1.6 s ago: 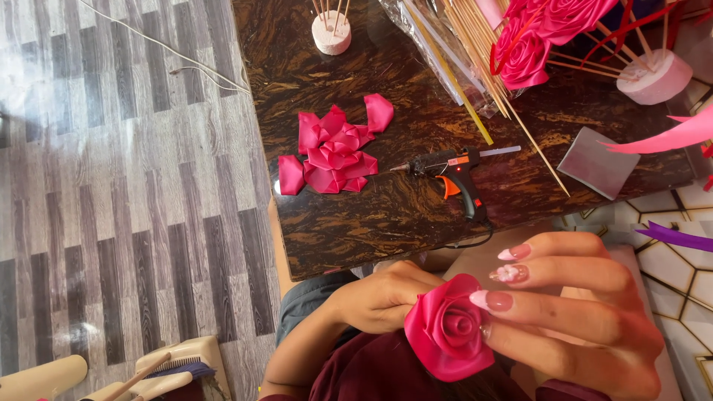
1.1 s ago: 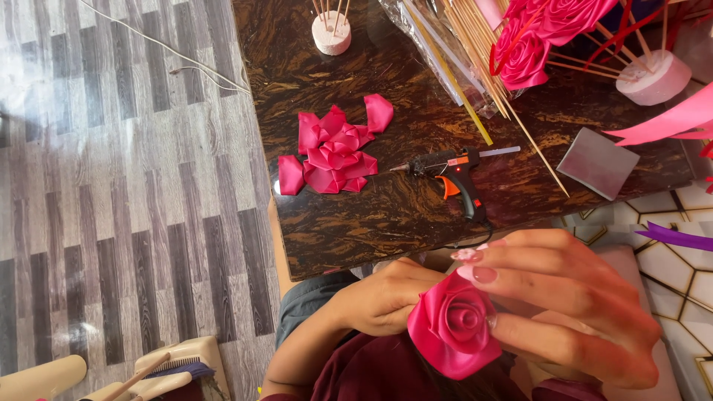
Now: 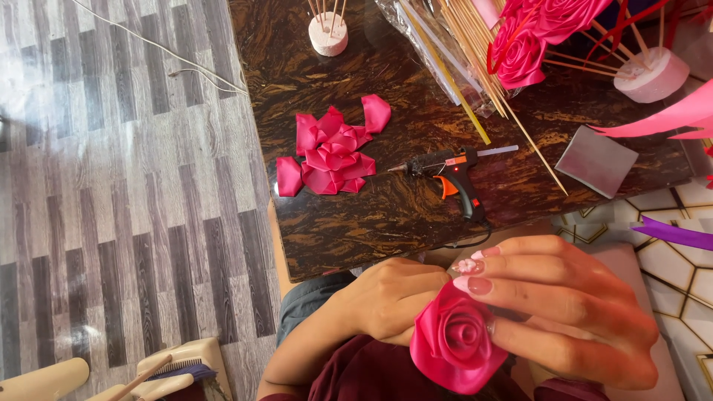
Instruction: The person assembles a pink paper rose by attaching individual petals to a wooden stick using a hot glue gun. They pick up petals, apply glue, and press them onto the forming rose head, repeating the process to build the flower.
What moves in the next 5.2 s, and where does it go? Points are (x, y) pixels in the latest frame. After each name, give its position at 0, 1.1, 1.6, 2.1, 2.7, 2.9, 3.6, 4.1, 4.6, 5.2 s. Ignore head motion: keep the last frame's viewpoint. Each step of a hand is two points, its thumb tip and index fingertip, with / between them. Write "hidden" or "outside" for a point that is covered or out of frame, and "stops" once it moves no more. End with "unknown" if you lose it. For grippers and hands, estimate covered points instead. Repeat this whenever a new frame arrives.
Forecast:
pink rose on a wooden stick: (458, 335) (450, 320) (451, 263) (432, 218) (422, 209) (418, 208) (422, 209) (419, 248) (417, 234) (414, 223)
left hand: (432, 322)/(434, 310) (427, 319)/(423, 301) (429, 268)/(402, 265) (397, 209)/(379, 231) (383, 195)/(371, 217) (387, 194)/(369, 212) (391, 193)/(372, 214) (388, 218)/(376, 224) (390, 214)/(374, 216) (382, 201)/(367, 216)
right hand: (512, 352)/(483, 322) (490, 333)/(480, 312) (490, 317)/(518, 287) (412, 246)/(457, 225) (404, 221)/(434, 205) (408, 218)/(429, 215) (407, 230)/(419, 229) (411, 287)/(453, 287) (398, 263)/(425, 265) (392, 252)/(419, 256)

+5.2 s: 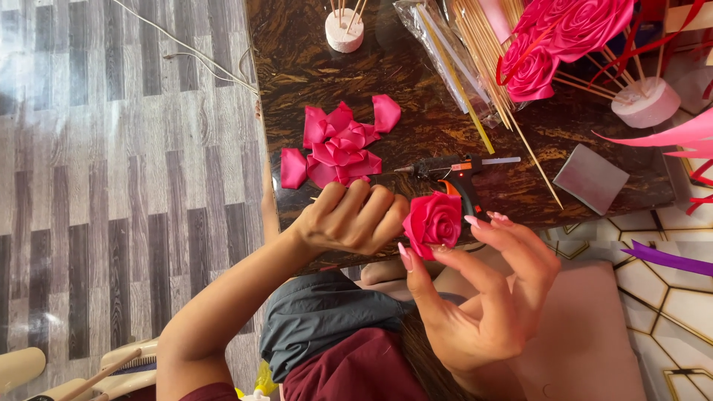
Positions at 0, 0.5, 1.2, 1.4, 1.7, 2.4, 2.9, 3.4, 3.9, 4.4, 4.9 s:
pink rose on a wooden stick: (433, 224) (436, 233) (439, 222) (441, 219) (445, 217) (437, 206) (452, 206) (454, 208) (437, 239) (424, 267) (457, 293)
left hand: (402, 199)/(383, 213) (405, 209)/(386, 217) (403, 195)/(386, 216) (410, 197)/(385, 215) (409, 200)/(396, 208) (407, 189)/(383, 214) (425, 191)/(398, 216) (426, 194)/(399, 224) (406, 224)/(392, 242) (410, 256)/(412, 246) (430, 299)/(422, 294)
right hand: (411, 251)/(439, 257) (409, 258)/(439, 268) (422, 254)/(448, 260) (430, 249)/(449, 254) (427, 233)/(458, 251) (422, 225)/(436, 235) (437, 219)/(448, 236) (436, 226)/(450, 233) (424, 274)/(453, 279) (510, 283)/(524, 271) (468, 306)/(500, 289)

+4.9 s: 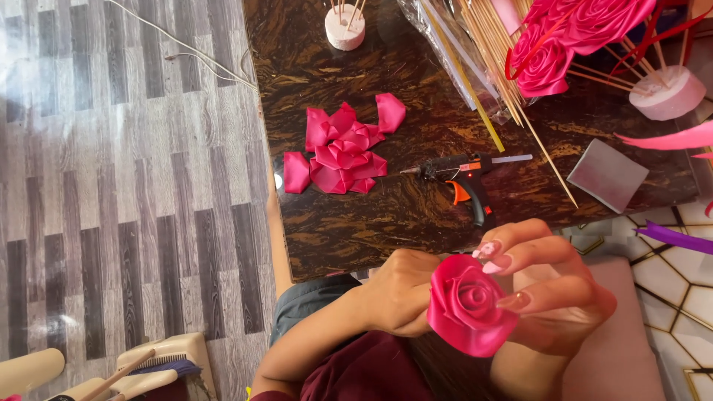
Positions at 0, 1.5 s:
pink rose on a wooden stick: (470, 304) (432, 233)
left hand: (442, 310)/(433, 303) (420, 259)/(438, 246)
right hand: (482, 319)/(516, 301) (453, 259)/(457, 244)

